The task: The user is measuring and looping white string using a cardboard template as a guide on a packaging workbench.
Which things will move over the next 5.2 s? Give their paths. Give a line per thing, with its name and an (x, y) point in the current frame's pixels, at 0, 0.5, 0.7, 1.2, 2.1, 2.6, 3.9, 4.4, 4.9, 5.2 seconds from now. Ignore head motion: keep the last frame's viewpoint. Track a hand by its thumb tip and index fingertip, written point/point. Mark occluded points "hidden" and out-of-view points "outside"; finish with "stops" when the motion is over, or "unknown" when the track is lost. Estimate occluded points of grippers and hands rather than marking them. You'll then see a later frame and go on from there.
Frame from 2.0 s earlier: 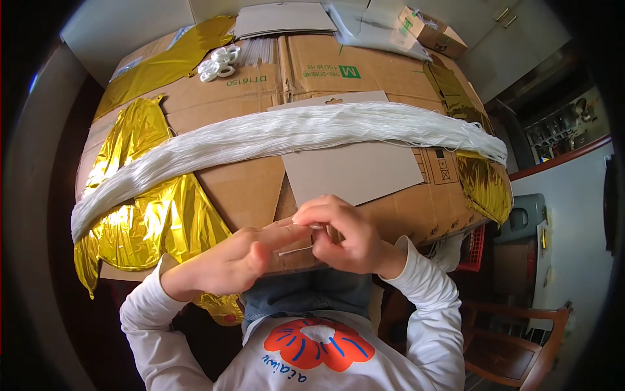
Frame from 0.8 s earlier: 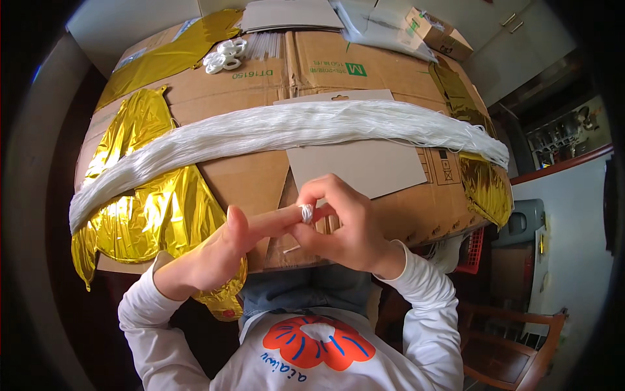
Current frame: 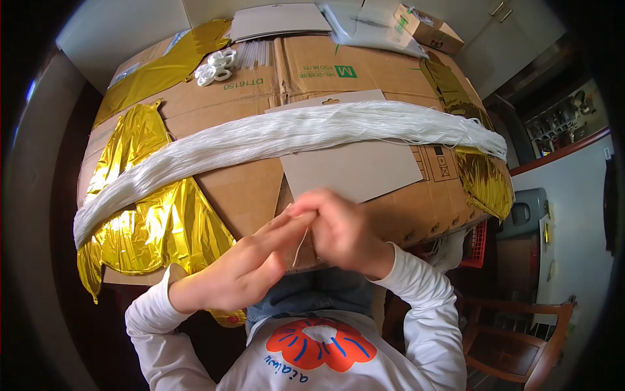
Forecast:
small white string coil: (307, 229) (366, 172) (352, 169) (332, 167) (206, 21) (179, 22) hidden hidden hidden hidden
left hand: (277, 276)/(305, 220) (266, 201)/(281, 189) (308, 207)/(308, 185) (332, 209)/(322, 174) (198, 20)/(197, 18) outside (180, 60)/(178, 49) (105, 137)/(101, 155) (270, 120)/(274, 110) (308, 114)/(312, 107)
right hand: (326, 202)/(317, 194) (373, 161)/(362, 154) (360, 159)/(347, 152) (344, 154)/(332, 144) (319, 127)/(317, 97) (330, 121)/(325, 97) (356, 116)/(352, 99) (452, 153)/(458, 130) (370, 131)/(372, 127) (340, 114)/(336, 112)

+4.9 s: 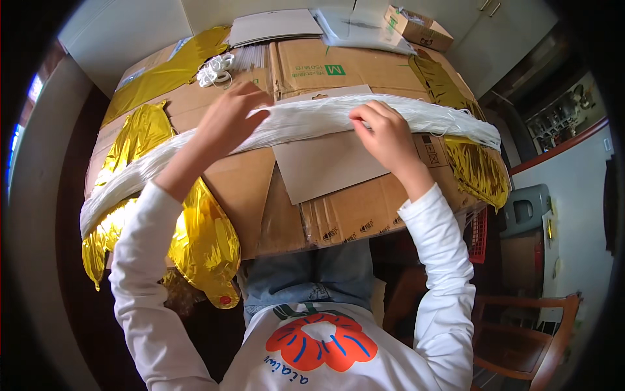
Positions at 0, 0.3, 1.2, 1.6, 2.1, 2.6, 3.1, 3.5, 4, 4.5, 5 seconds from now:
long white string strand: hidden hidden hidden (314, 109) (307, 97) (302, 56) (273, 49) outside (278, 35) (281, 84) (275, 77)
left hand: (265, 112)/(269, 104) (301, 107)/(304, 101) (303, 112)/(306, 106) (300, 112)/(300, 108) (300, 96)/(299, 94) (300, 58)/(298, 64) (230, 41)/(235, 50) outside unknown
right hand: (357, 120)/(358, 117) (330, 107)/(326, 105) (331, 111)/(334, 105) (331, 109)/(335, 108) (321, 105)/(324, 97) (303, 69)/(302, 60) (314, 48)/(314, 51) outside outside (290, 69)/(297, 75) (324, 69)/(329, 43)

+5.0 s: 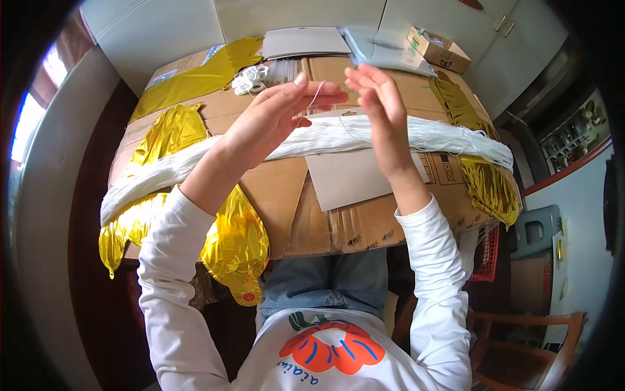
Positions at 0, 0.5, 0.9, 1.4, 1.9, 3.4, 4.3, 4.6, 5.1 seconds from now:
long white string strand: (317, 93) (331, 82) (320, 81) (322, 80) (323, 79) (327, 68) (326, 84) (322, 80) (320, 100)
left hand: (301, 72)/(338, 90) (281, 61)/(334, 82) (280, 62)/(325, 75) (285, 65)/(329, 74) (281, 64)/(333, 74) (345, 43)/(336, 45) unknown
right hand: (363, 90)/(363, 65) (309, 99)/(329, 81) (310, 97)/(315, 99) (313, 91)/(311, 97) (329, 89)/(329, 75) (312, 83)/(302, 91) (331, 94)/(335, 93) (335, 94)/(333, 106) (329, 39)/(308, 76)

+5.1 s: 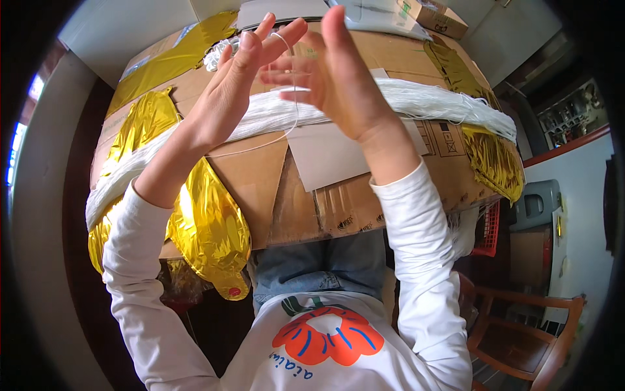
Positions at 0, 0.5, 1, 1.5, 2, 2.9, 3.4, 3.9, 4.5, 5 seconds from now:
long white string strand: (291, 64) (292, 43) (290, 42) (296, 110) (272, 90) (298, 95) outside (269, 60) (287, 107) (298, 163)
left hand: (253, 37)/(299, 24) (261, 42)/(309, 23) (272, 50)/(309, 20) (298, 127)/(278, 143) (257, 38)/(305, 47) (291, 101)/(285, 137) unknown
right hand: outside/(277, 38) (284, 55)/(275, 70) (305, 44)/(295, 77) (305, 125)/(307, 124) (286, 104)/(293, 111) (307, 97)/(313, 105) unknown

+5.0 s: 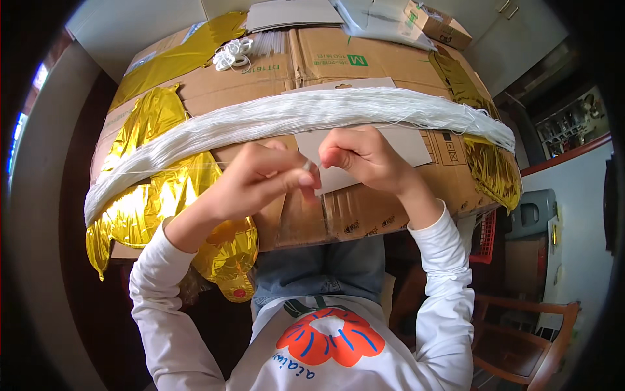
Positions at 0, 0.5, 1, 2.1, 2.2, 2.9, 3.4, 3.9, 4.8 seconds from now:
long white string strand: (310, 167) (308, 305) (311, 221) (331, 149) (337, 165) (338, 194) (324, 173) (320, 159) (308, 177)
left hand: (311, 181)/(312, 188) (300, 351)/(303, 346) (308, 242)/(323, 216) (323, 156)/(347, 147) (335, 175)/(344, 173) (331, 191)/(317, 231) (313, 169)/(332, 187) (305, 150)/(327, 166) (305, 177)/(316, 191)
right hand: (320, 161)/(325, 160) (298, 270)/(304, 264) (333, 270)/(342, 270) (346, 134)/(353, 135) (341, 140)/(347, 139) (334, 180)/(346, 173) (345, 187)/(352, 180) (326, 201)/(335, 199) (338, 169)/(343, 167)

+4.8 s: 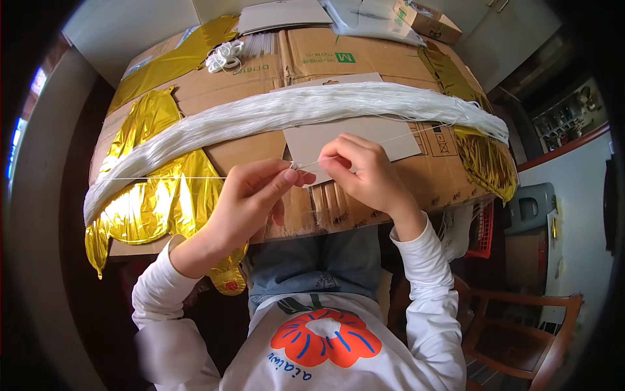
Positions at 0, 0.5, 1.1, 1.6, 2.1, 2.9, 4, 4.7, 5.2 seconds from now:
long white string strand: (296, 167) (209, 254) (288, 192) (289, 197) (307, 221) (258, 223) (303, 283) (250, 234) (279, 251)
left hand: (291, 164)/(304, 180) (207, 272)/(217, 264) (274, 173)/(284, 203) (263, 191)/(277, 216) (305, 225)/(316, 231) (223, 221)/(270, 235) (293, 312)/(302, 297) (157, 231)/(256, 256) (177, 237)/(286, 283)
right hand: (326, 159)/(331, 158) (340, 153)/(344, 151) (429, 121)/(430, 72) (312, 198)/(310, 203) (312, 213)/(319, 207) (296, 225)/(305, 219) (311, 252)/(325, 239) (308, 245)/(319, 232) (310, 247)/(320, 235)

